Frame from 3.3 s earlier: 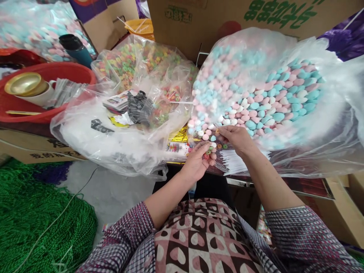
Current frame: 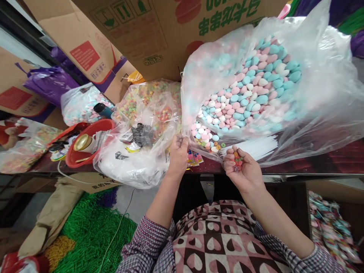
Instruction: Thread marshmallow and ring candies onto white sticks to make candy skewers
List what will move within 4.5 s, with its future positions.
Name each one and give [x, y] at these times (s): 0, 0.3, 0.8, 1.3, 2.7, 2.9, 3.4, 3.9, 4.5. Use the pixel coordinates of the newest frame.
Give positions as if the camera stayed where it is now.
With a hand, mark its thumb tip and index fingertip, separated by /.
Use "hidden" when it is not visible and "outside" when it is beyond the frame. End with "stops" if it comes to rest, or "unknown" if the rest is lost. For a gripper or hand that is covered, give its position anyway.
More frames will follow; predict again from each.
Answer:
small handful of ring candies: [237, 160] [236, 161] [234, 158] [233, 157] [233, 156] [235, 159] [240, 169] [247, 181] hidden
left hand: [188, 136]/[185, 140] [184, 146]/[182, 138] [192, 146]/[196, 138] [201, 146]/[201, 148] [195, 140]/[199, 138] [195, 140]/[198, 139] [195, 140]/[198, 139] [195, 145]/[200, 140] [159, 115]/[160, 106]
right hand: [236, 150]/[236, 147] [234, 150]/[234, 147] [232, 150]/[232, 148] [231, 151]/[231, 148] [234, 146]/[232, 145] [241, 140]/[238, 147] [285, 149]/[275, 162] [238, 160]/[240, 170] [197, 137]/[204, 144]

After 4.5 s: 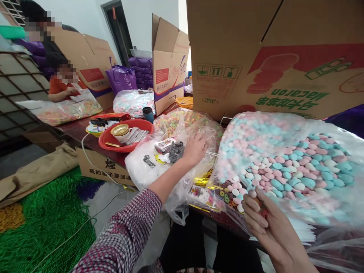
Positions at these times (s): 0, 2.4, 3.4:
left hand: [206, 144]/[209, 137] [192, 131]/[194, 124] [215, 178]/[218, 173]
right hand: [251, 187]/[253, 197] [206, 133]/[202, 130] [211, 155]/[210, 163]

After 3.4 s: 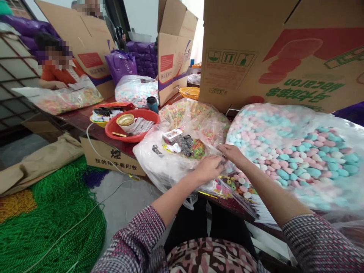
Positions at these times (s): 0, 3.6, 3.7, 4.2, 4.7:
clear bag of ring candies: [192, 129] [194, 117] stops

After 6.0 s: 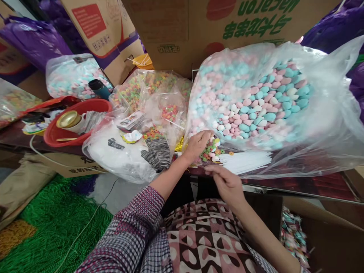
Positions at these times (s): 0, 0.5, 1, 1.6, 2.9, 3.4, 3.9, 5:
grey knit glove: [158, 152] [158, 152] [157, 156] [157, 160] [120, 128] [119, 128] [120, 129] [122, 128]
handful of mixed ring candies: hidden hidden hidden hidden [153, 139] [153, 138] [155, 135] [211, 134]
left hand: [208, 132]/[215, 134] [209, 144]/[214, 137] [164, 151]/[166, 148] [155, 155]/[157, 152] [133, 130]/[132, 123] [134, 129]/[133, 122] stops
right hand: [214, 172]/[205, 171] [215, 154]/[209, 150] [150, 148]/[141, 150] [158, 138]/[158, 141] [148, 147]/[148, 138] [150, 145]/[152, 138] [153, 133]/[155, 132] [203, 136]/[205, 133]

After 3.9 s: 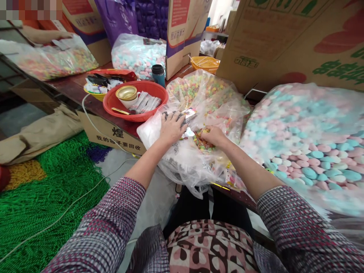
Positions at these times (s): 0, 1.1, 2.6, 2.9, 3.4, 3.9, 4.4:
white skewer stick: [227, 138] [227, 138] [227, 138] [227, 138] [227, 138] [218, 134] [226, 141]
clear bag of ring candies: [205, 106] [205, 106] [203, 108] [205, 106] [210, 101] stops
handful of mixed ring candies: [201, 136] [267, 160] [259, 168] stops
left hand: [187, 124]/[185, 116] [188, 122]/[187, 114] [202, 141]/[203, 139] [205, 145]/[205, 146] [214, 142]/[215, 139] [218, 140]/[216, 131] [220, 149]/[220, 136]
right hand: [200, 135]/[199, 133] [258, 159]/[258, 157] [207, 158]/[206, 148] [202, 161]/[199, 148] [266, 178]/[258, 171] [261, 211]/[252, 204] [266, 213]/[256, 206]

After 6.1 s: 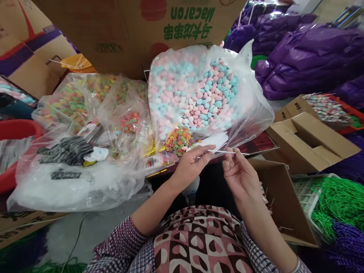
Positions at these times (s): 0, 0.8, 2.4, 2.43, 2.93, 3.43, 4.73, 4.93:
white skewer stick: [226, 152] [238, 165] [214, 145] [214, 144] [214, 136] [205, 127] [205, 142] [214, 160]
pink marshmallow: hidden hidden hidden hidden [187, 117] [193, 125] [191, 143] [188, 146]
left hand: [212, 154]/[218, 149] [236, 158]/[231, 162] [194, 121]/[196, 116] [194, 120]/[196, 115] [190, 118]/[190, 114] [195, 122]/[191, 122] [196, 141]/[194, 144] [193, 144]/[190, 145]
right hand: [235, 151]/[235, 151] [257, 170]/[252, 169] [210, 137]/[205, 137] [211, 137]/[205, 137] [207, 130]/[203, 128] [195, 121]/[198, 126] [198, 139]/[197, 145] [204, 152]/[198, 147]

